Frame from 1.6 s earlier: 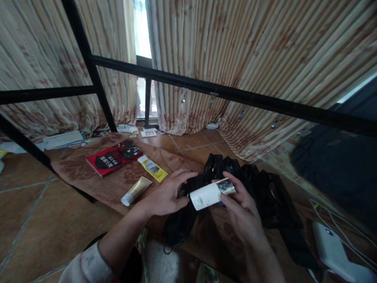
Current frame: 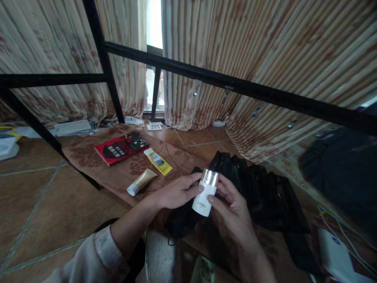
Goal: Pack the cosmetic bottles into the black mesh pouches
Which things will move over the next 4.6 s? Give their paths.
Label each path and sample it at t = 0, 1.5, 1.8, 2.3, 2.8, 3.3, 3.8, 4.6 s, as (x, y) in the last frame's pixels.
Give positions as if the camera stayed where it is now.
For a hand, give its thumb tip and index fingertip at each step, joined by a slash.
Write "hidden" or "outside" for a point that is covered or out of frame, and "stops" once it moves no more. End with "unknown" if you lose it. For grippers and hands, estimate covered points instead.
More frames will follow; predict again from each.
left hand: (207, 190)/(213, 183) (206, 191)/(212, 182) (207, 191)/(213, 183) (208, 193)/(214, 184) (209, 201)/(215, 184) (208, 202)/(215, 185) (208, 203)/(214, 188) (199, 190)/(204, 173)

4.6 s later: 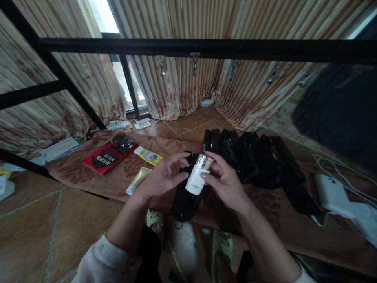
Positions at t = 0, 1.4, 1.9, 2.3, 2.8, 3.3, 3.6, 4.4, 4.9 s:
left hand: (189, 173)/(192, 156) (184, 186)/(193, 171) (184, 189)/(192, 171) (192, 181)/(194, 156) (197, 190)/(201, 153) (198, 187)/(202, 153) stops
right hand: (200, 174)/(203, 154) (202, 177)/(202, 157) (201, 177)/(202, 157) (201, 175)/(201, 157) (201, 174)/(203, 156) (202, 171)/(202, 156) (207, 166)/(202, 156) (205, 168)/(202, 160) (205, 169)/(202, 160)

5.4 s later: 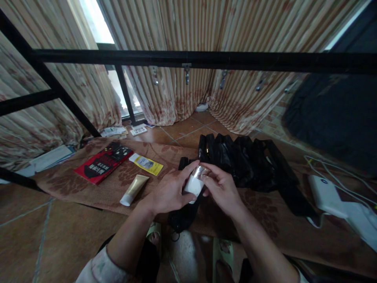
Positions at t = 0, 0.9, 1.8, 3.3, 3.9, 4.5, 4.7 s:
right hand: (199, 177)/(196, 166) (199, 175)/(197, 167) (200, 171)/(197, 165) (200, 170)/(196, 166) (199, 171)/(195, 165) (196, 180)/(196, 162) (196, 184)/(199, 160)

